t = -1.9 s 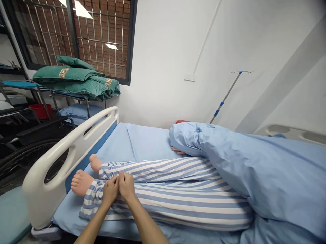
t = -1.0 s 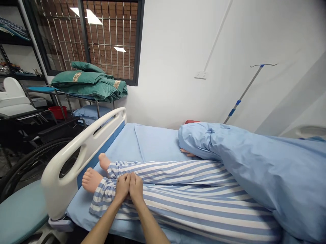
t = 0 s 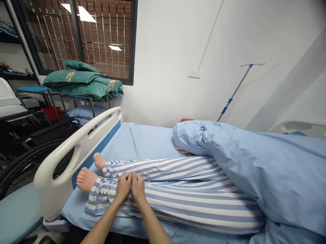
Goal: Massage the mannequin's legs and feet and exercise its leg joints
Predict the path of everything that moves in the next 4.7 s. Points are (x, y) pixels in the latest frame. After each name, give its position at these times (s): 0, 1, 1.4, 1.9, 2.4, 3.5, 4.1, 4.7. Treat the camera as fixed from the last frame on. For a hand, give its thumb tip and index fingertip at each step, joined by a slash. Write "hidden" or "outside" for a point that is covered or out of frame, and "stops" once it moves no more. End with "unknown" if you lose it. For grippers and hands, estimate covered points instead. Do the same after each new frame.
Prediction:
left hand: (132, 175)/(130, 183) (139, 175)/(138, 183) (138, 176)/(135, 184) (145, 172)/(143, 181) (142, 176)/(139, 184) (148, 176)/(147, 184) (153, 173)/(153, 181) (154, 177)/(153, 185)
right hand: (134, 172)/(131, 182) (141, 173)/(137, 181) (142, 170)/(140, 181) (148, 174)/(143, 181) (147, 170)/(148, 181) (151, 172)/(150, 182) (157, 175)/(152, 181) (158, 173)/(157, 183)

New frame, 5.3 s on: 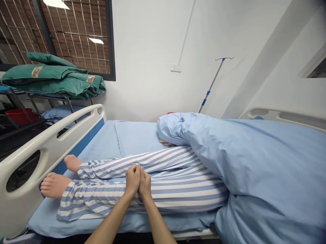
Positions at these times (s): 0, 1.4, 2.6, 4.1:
left hand: (138, 167)/(137, 175) (148, 173)/(148, 181) (156, 174)/(154, 183) (172, 173)/(172, 181)
right hand: (141, 170)/(137, 177) (152, 169)/(152, 178) (160, 169)/(160, 178) (178, 171)/(176, 180)

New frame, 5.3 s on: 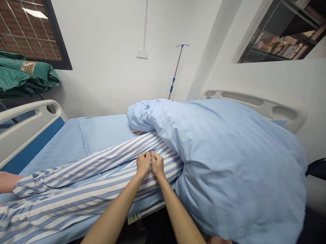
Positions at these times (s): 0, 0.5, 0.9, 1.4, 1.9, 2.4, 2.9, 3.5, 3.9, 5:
left hand: (148, 152)/(148, 160) (149, 152)/(153, 158) (153, 149)/(157, 157) (158, 151)/(161, 157) (145, 157)/(145, 164) (45, 180)/(40, 193) (45, 187)/(47, 193) (43, 191)/(49, 190) (39, 182)/(44, 189) (47, 179)/(47, 189)
right hand: (152, 151)/(151, 160) (151, 148)/(153, 156) (160, 149)/(160, 156) (162, 145)/(163, 153) (166, 147)/(164, 151) (165, 148)/(164, 152) (157, 151)/(160, 157) (30, 188)/(33, 200) (40, 185)/(37, 198) (52, 180)/(46, 192)

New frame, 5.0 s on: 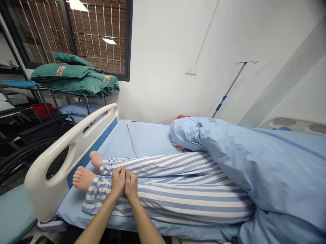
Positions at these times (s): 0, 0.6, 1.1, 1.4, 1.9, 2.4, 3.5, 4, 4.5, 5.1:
left hand: (125, 167)/(123, 175) (127, 173)/(126, 180) (131, 172)/(132, 178) (132, 172)/(132, 180) (138, 171)/(139, 178) (141, 170)/(140, 178) (151, 169)/(152, 177) (153, 174)/(151, 182) (161, 174)/(160, 182) (169, 171)/(167, 179)
right hand: (128, 170)/(122, 177) (130, 171)/(126, 180) (133, 169)/(129, 179) (136, 169)/(133, 179) (140, 168)/(137, 177) (144, 171)/(140, 179) (154, 169)/(150, 177) (158, 172)/(155, 181) (166, 169)/(164, 179) (172, 171)/(166, 179)

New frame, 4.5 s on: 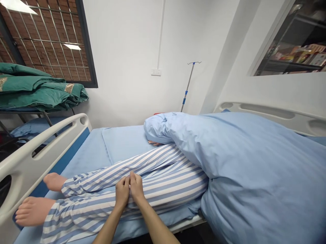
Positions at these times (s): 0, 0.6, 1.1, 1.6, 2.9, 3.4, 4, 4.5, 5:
left hand: (129, 177)/(128, 185) (135, 172)/(135, 180) (141, 180)/(138, 189) (155, 174)/(154, 182) (172, 170)/(171, 178) (176, 169)/(177, 177) (160, 179)/(158, 187) (86, 192)/(88, 196) (87, 192)/(89, 193)
right hand: (132, 171)/(131, 181) (138, 171)/(134, 181) (147, 172)/(146, 181) (159, 169)/(157, 178) (178, 165)/(176, 173) (183, 160)/(182, 168) (188, 162)/(185, 166) (183, 163)/(184, 171) (156, 162)/(160, 165)

